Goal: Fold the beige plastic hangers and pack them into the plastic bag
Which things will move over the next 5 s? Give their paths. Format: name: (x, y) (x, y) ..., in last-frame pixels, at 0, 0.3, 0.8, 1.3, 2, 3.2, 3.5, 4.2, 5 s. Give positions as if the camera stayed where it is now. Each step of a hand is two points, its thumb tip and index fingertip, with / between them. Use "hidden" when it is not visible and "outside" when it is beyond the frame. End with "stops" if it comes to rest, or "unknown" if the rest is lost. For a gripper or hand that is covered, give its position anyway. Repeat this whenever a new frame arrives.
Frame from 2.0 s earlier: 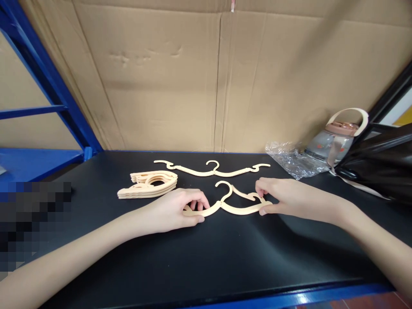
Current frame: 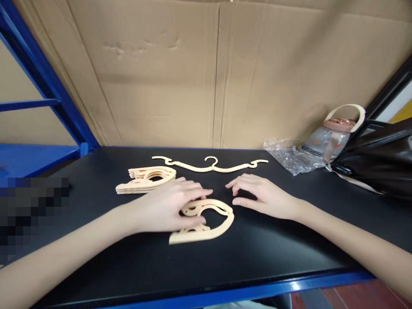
beige folding plastic hanger: (207, 221) (204, 234) (194, 214) (155, 171) (154, 172) hidden hidden hidden hidden
beige folding plastic hanger: (212, 167) (212, 167) (212, 167) (212, 167) (212, 167) (212, 167) (212, 167) (228, 191) (229, 232)
stack of folded beige hangers: (147, 180) (147, 180) (147, 180) (147, 180) (150, 181) (151, 180) (150, 180) (147, 160) (186, 157)
left hand: (203, 220)/(212, 193) (202, 259)/(217, 196) (180, 222)/(209, 186) (146, 174)/(171, 162) (156, 184)/(170, 159) (152, 190)/(171, 164) (151, 189)/(169, 168) (153, 165)/(164, 151) (190, 166)/(201, 143)
right hand: (235, 204)/(236, 200) (234, 203)/(231, 198) (234, 204)/(229, 199) (235, 205)/(230, 201) (234, 205)/(230, 200) (235, 199)/(230, 194) (236, 186)/(230, 171) (246, 190)/(241, 194) (248, 219)/(242, 224)

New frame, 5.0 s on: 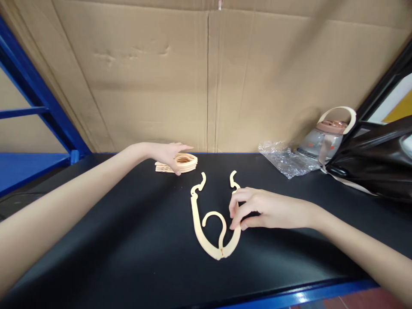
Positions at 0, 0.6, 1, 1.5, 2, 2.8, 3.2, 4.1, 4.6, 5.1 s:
beige folding plastic hanger: (219, 245) (215, 200) (217, 196) (205, 191) (200, 193) (213, 216) (213, 218) (182, 191) (177, 158) (177, 157)
right hand: (239, 230)/(233, 235) (242, 199)/(243, 201) (255, 187)/(264, 187) (251, 190)/(256, 191) (242, 193)/(251, 193) (236, 195)/(228, 194) (228, 204)/(220, 205) (225, 215)/(213, 196) (219, 202)/(212, 193) (219, 201)/(212, 194)

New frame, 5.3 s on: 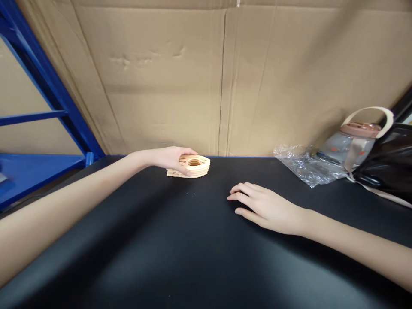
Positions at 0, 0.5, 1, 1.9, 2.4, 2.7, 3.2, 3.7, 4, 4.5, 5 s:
left hand: (191, 174)/(198, 157) (197, 174)/(200, 144) (229, 208)/(222, 185) (226, 206)/(223, 187) (226, 211)/(222, 190) (225, 211)/(222, 189) (218, 209)/(222, 190) (213, 210)/(221, 189) (214, 210)/(221, 190) (213, 206)/(220, 192) (211, 206)/(217, 194)
right hand: (237, 211)/(230, 203) (237, 210)/(229, 201) (234, 204)/(233, 183) (237, 208)/(234, 185) (237, 208)/(233, 186) (237, 208)/(233, 186) (236, 209)/(234, 185) (236, 209)/(234, 185) (236, 209)/(233, 186) (238, 210)/(234, 187) (286, 170)/(295, 171)

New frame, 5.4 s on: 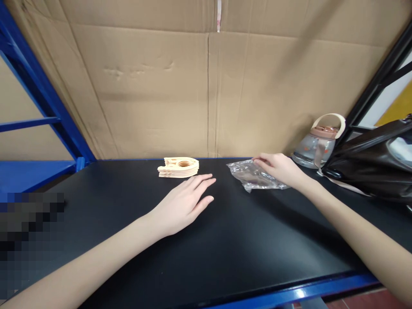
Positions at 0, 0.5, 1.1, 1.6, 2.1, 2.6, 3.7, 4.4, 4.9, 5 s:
clear plastic bag: (257, 175) (248, 189) (239, 205) (235, 205) (223, 207) (212, 214) (208, 220) (206, 222) (213, 228) (214, 229)
left hand: (212, 198)/(216, 182) (208, 189)/(214, 184) (221, 219)/(224, 206) (219, 233)/(220, 205) (200, 230)/(205, 202) (221, 226)/(226, 204) (217, 248)/(213, 189) (221, 259)/(219, 189) (225, 265)/(227, 195) (228, 263)/(230, 197)
right hand: (257, 160)/(255, 162) (255, 175)/(259, 184) (249, 188)/(247, 190) (259, 184)/(250, 184) (249, 195)/(249, 199) (244, 228)/(241, 225) (234, 207)/(232, 219) (239, 210)/(222, 223) (226, 255)/(202, 218) (223, 258)/(200, 219)

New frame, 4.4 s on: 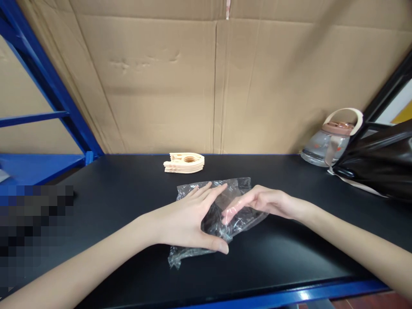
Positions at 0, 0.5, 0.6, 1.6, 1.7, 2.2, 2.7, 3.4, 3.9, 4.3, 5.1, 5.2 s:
beige folding plastic hanger: (185, 158) (185, 158) (185, 158) (185, 158) (185, 158) (185, 158) (185, 158) (183, 159) (236, 170) (241, 209) (219, 205) (216, 204)
clear plastic bag: (216, 218) (223, 224) (223, 225) (219, 228) (219, 228) (196, 225) (189, 230) (187, 229) (176, 230) (198, 233) (196, 235) (196, 235)
left hand: (228, 255)/(225, 185) (232, 261)/(234, 191) (236, 260)/(237, 194) (227, 263)/(232, 185) (226, 265)/(231, 186) (208, 264)/(217, 185) (211, 204)/(220, 203) (217, 198)/(212, 206) (208, 193)/(205, 203) (230, 194)/(229, 204) (181, 218)/(190, 192) (183, 218)/(192, 192)
right hand: (248, 207)/(231, 219) (234, 251)/(209, 214) (230, 254)/(207, 215) (225, 260)/(203, 207) (225, 264)/(203, 207) (243, 221)/(228, 199) (212, 163)/(208, 151) (183, 166)/(181, 150) (233, 183)/(230, 165) (238, 224)/(232, 207) (232, 219)/(221, 214) (226, 218)/(217, 216)

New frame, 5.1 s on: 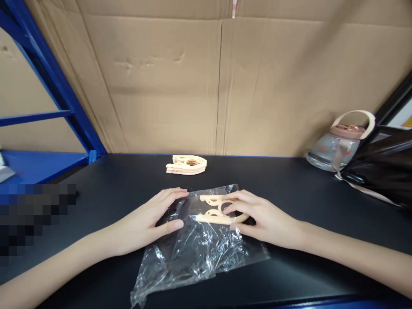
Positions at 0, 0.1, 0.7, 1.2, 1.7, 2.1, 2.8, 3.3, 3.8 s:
beige folding plastic hanger: (221, 209) (218, 209) (224, 207) (221, 217) (215, 211) (205, 206) (190, 208) (186, 207) (189, 204)
clear plastic bag: (196, 241) (196, 242) (209, 237) (209, 247) (207, 240) (201, 236) (189, 240) (196, 232) (201, 230)
left hand: (182, 222)/(191, 195) (184, 223)/(193, 196) (207, 205)/(214, 192) (212, 233)/(221, 199) (210, 223)/(217, 196) (213, 233)/(219, 196) (200, 229)/(209, 191) (186, 217)/(196, 187) (177, 218)/(191, 193)
right hand: (234, 225)/(223, 219) (228, 224)/(218, 222) (231, 224)/(225, 207) (232, 237)/(213, 212) (235, 224)/(221, 209) (224, 211)/(220, 205) (225, 226)/(208, 206) (226, 229)/(209, 209) (223, 235)/(208, 210)

